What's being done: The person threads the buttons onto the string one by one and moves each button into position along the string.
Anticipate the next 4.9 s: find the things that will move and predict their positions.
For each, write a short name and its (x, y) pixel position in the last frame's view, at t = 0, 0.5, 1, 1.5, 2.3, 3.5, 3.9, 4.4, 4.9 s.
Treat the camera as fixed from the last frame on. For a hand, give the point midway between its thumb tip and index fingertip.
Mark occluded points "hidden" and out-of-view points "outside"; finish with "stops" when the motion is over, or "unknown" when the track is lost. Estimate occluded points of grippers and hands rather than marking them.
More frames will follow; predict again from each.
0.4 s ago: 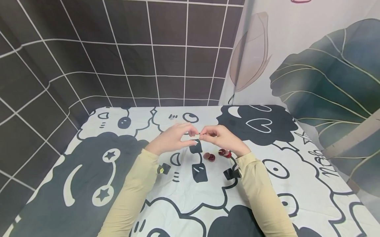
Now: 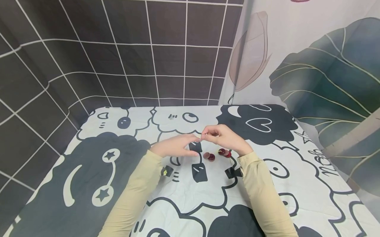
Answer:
dusty pink button: (207, 155) (206, 156) (205, 157) (203, 159) (204, 144) (208, 140) (208, 139) stops
left hand: (202, 148) (213, 162) (210, 161) (208, 161) (207, 148) (210, 142) (210, 141) (210, 139) (211, 138)
right hand: (205, 139) (206, 140) (207, 140) (209, 140) (220, 142) (213, 143) (213, 139) stops

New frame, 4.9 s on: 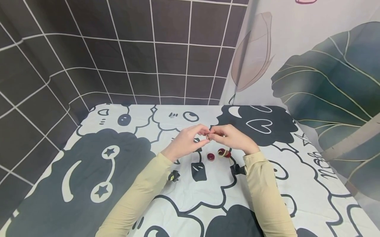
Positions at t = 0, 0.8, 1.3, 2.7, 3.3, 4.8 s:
yellow string with threaded buttons: (223, 152) (221, 150) (220, 150) (216, 135) (213, 138) (213, 138)
dusty pink button: (208, 136) (204, 132) (206, 131) (214, 131) (218, 141) (216, 150)
left hand: (212, 137) (209, 133) (207, 134) (199, 127) stops
right hand: (213, 139) (209, 134) (209, 133) (218, 133) (222, 141) (216, 135)

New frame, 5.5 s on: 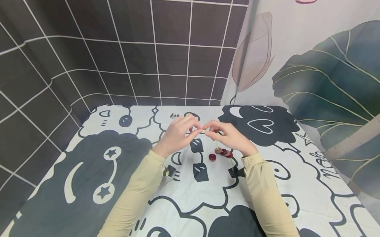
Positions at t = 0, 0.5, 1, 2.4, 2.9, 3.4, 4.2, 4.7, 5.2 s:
yellow string with threaded buttons: (216, 142) (218, 144) (221, 144) (220, 145) (218, 148) stops
dark red button: (213, 157) (213, 157) (213, 157) (199, 143) (199, 139) (200, 137) (200, 137) (202, 135) (204, 136)
left hand: (203, 130) (208, 134) (216, 160) (205, 146) (204, 141) (206, 139) stops
right hand: (207, 132) (212, 134) (214, 135) (215, 138) (213, 141) (209, 143) (206, 143) (208, 139) (208, 138)

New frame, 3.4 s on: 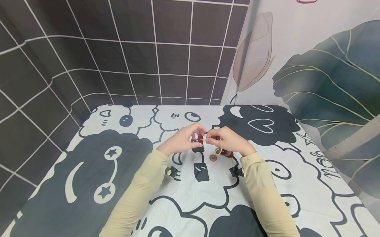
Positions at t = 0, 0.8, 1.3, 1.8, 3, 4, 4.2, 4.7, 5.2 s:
yellow string with threaded buttons: (218, 149) (218, 150) (217, 147) (217, 148) (217, 141) (217, 139) (217, 140) (212, 140) (208, 139)
dark red button: (201, 137) (201, 136) (203, 134) (205, 136) (210, 135) (214, 137) (215, 140) (216, 144) (217, 148)
left hand: (206, 139) (207, 136) (206, 136) (206, 137) (202, 138) (196, 134) (194, 133) (192, 132) (191, 126)
right hand: (210, 143) (207, 142) (209, 138) (209, 137) (215, 135) (220, 137) (220, 139) (222, 144) (223, 147)

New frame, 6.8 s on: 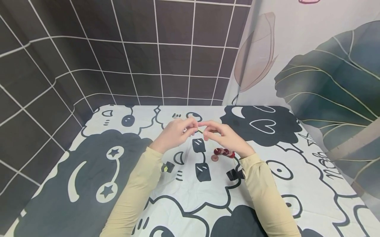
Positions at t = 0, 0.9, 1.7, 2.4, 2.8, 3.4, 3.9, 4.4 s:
yellow string with threaded buttons: (209, 141) (217, 142) (219, 142) (221, 143) (222, 144) (223, 144) (222, 145) (220, 147)
dusty pink button: (214, 158) (214, 158) hidden (210, 162) (208, 162) (204, 150) (201, 140) (202, 137)
left hand: (199, 129) (205, 153) (219, 169) (213, 167) (211, 167) (209, 153) (206, 143) (205, 139)
right hand: (203, 130) (210, 133) (213, 134) (216, 135) (216, 136) stops

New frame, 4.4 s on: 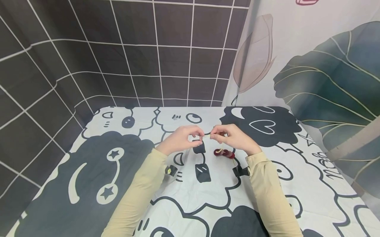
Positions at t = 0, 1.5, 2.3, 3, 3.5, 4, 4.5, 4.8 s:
yellow string with threaded buttons: (220, 148) (219, 151) (220, 151) (218, 150) (217, 150) (217, 148) (213, 142) (209, 142)
left hand: (204, 140) (207, 140) (207, 141) (206, 137) (206, 137) (205, 138) (202, 135) (200, 133)

